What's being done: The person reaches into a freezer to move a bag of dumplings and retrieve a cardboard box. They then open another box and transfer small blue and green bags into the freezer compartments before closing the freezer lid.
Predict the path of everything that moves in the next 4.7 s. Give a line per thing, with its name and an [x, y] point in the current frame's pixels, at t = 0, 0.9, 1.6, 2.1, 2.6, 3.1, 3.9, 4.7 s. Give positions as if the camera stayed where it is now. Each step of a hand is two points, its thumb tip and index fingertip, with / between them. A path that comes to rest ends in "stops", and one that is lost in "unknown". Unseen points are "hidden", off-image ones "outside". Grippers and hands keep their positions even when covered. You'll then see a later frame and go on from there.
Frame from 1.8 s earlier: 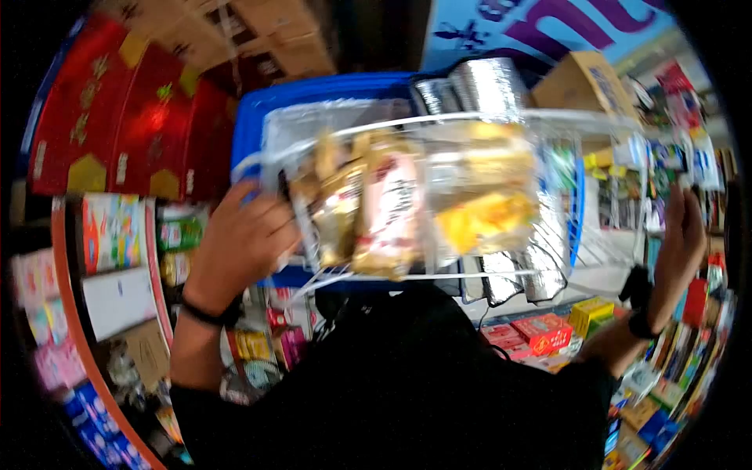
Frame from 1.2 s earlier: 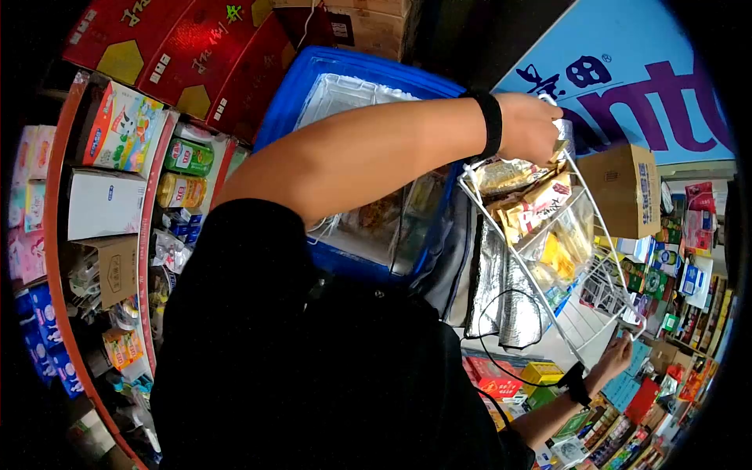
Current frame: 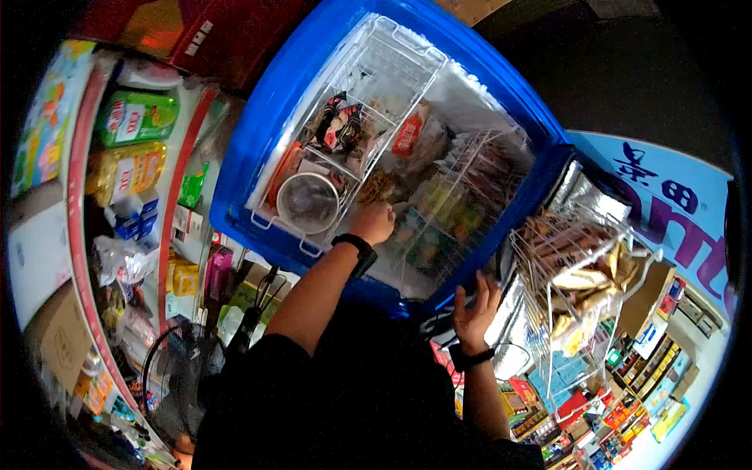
clear dumpling bag with red label: [412, 133] [416, 132] [410, 137] [410, 137] [410, 137] [410, 137] [406, 145] [394, 142]
left hand: [392, 215]/[387, 216] [417, 148]/[417, 137] [404, 194]/[399, 185] [391, 204]/[383, 198] [414, 203]/[406, 198] [411, 214]/[405, 208] [405, 182]/[403, 179] [389, 173]/[372, 176]
right hand: [463, 289]/[480, 274] [453, 263]/[452, 261] [452, 262]/[451, 262] [455, 266]/[454, 265] [450, 276]/[452, 273] [449, 272]/[448, 272] [449, 281]/[448, 283] [445, 267]/[446, 265]

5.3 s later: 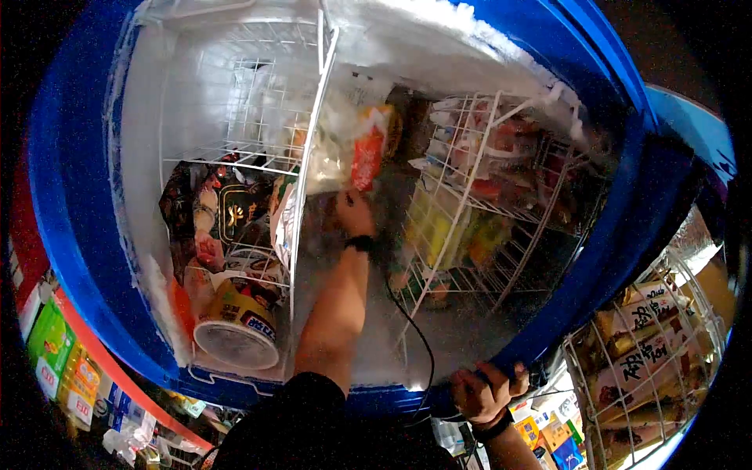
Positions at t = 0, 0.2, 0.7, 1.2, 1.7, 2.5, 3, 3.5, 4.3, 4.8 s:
dumpling bag with yellow and red stripes: [394, 127] [394, 127] [394, 127] [394, 127] [394, 127] [394, 127] [394, 127] [394, 127] [399, 138] [398, 146]
clear dumpling bag with red label: [350, 150] [361, 186] [364, 211] [350, 207] [377, 207] hidden hidden hidden hidden hidden
white frozen food bag: [353, 92] [353, 92] [353, 92] [353, 92] [337, 142] [340, 219] [332, 216] [325, 215] stops
left hand: [351, 184]/[351, 188] [376, 224]/[374, 228] [344, 210]/[317, 196] [347, 237]/[344, 228] [348, 189]/[336, 191] [361, 256]/[352, 263] [363, 187]/[347, 176] [374, 182]/[362, 167] [394, 169]/[394, 153] [368, 189]/[377, 166]

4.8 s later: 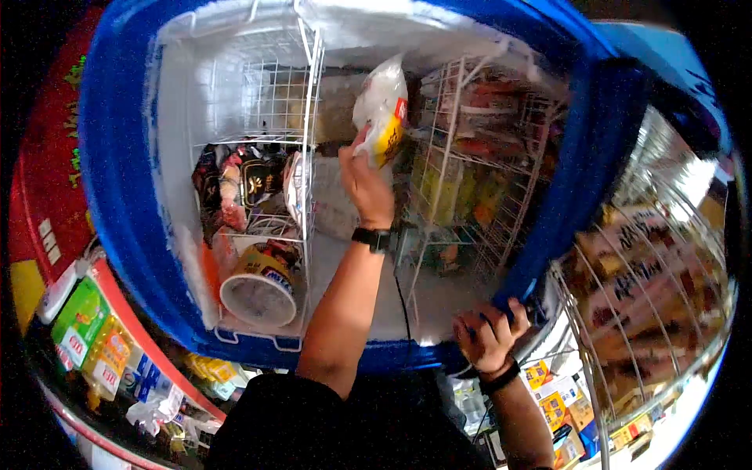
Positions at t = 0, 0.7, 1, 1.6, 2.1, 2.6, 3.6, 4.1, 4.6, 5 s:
dumpling bag with yellow and red stripes: [381, 112] outside outside [382, 435] [346, 288] [356, 220] [346, 210] stops
left hand: [361, 150]/[367, 131] [188, 462]/[238, 441] outside/[249, 433] [307, 457]/[297, 421] [352, 319]/[323, 297] [370, 266]/[357, 256] [128, 210]/[92, 198] stops
right hand: [465, 319]/[468, 319] outside/[498, 412] outside/[489, 454] [467, 423]/[425, 388] [446, 317]/[465, 293] [448, 311]/[473, 297] [353, 173]/[360, 160] [322, 144]/[329, 134] [395, 302]/[353, 290] unknown

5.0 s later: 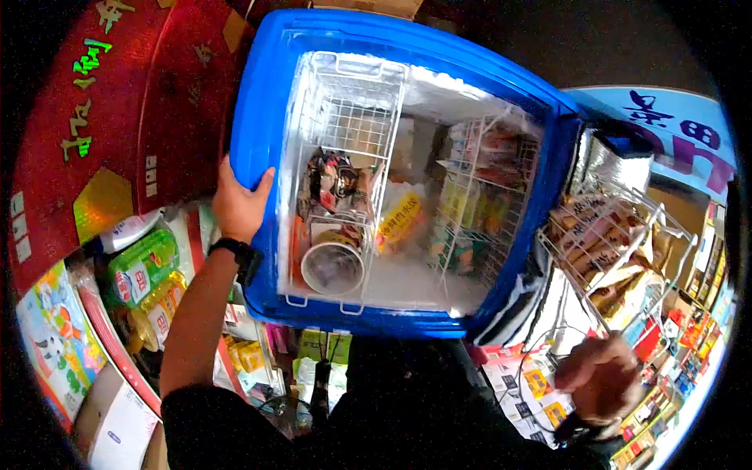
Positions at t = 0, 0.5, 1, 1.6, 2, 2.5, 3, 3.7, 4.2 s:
left hand: [268, 170]/[229, 154] [266, 172]/[226, 157] [268, 171]/[228, 159] [260, 162]/[224, 151] [253, 161]/[222, 146] [271, 169]/[226, 154] [269, 171]/[232, 155] [254, 189]/[211, 171] [252, 186]/[207, 169]

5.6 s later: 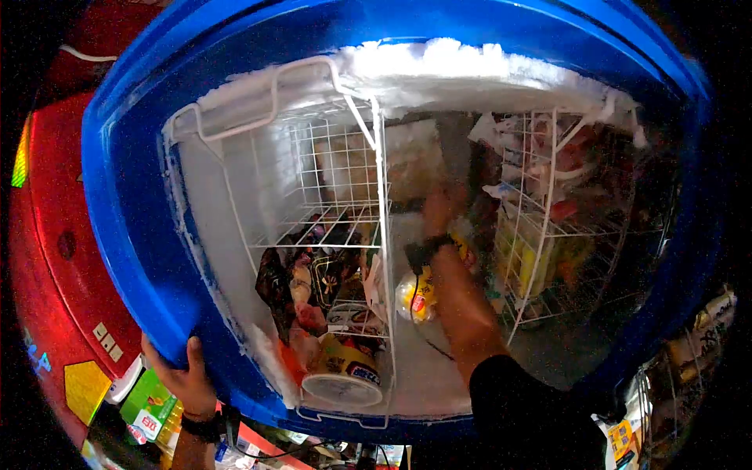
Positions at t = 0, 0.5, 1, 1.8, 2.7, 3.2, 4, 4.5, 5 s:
taped brown cardboard box: [388, 162] [383, 172] [399, 178] [383, 179] [408, 185] [432, 180] [443, 202] [446, 205] [456, 310]
left hand: [187, 338]/[147, 324] [186, 341]/[146, 329] [188, 342]/[146, 328] [183, 349]/[141, 340] [191, 336]/[155, 318] [189, 334]/[152, 316] [447, 264]/[432, 248] [414, 227]/[430, 210] [424, 368]/[439, 336]
right hand: [443, 174]/[453, 176] [398, 153]/[411, 125] [450, 150]/[468, 145] [443, 144]/[456, 145] [430, 169]/[436, 195] [438, 186]/[473, 189] [414, 154]/[439, 130] [432, 157]/[461, 147] [453, 261]/[492, 223]

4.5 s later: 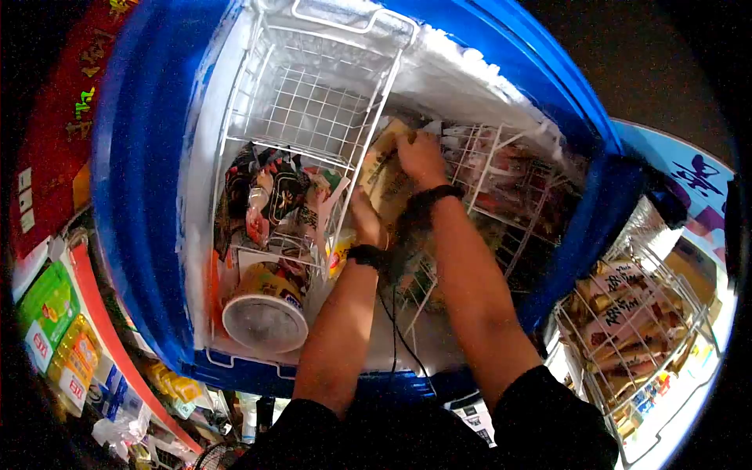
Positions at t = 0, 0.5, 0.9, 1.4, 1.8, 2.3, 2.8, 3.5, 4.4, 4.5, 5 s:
white wire basket of ice creams: [629, 335] [629, 335] [629, 335] [629, 335] [629, 335] [629, 335] [629, 335] [629, 335] [615, 345] [617, 343] [623, 387]
taped brown cardboard box: [388, 176] [418, 232] [498, 467] hidden outside [550, 450] [536, 419] [551, 454] [551, 461] stops
left hand: [356, 186]/[370, 179] [383, 280]/[394, 255] outside/[384, 443] unknown
right hand: [398, 130]/[417, 135] [434, 177]/[461, 163] [560, 468]/[614, 417] unknown

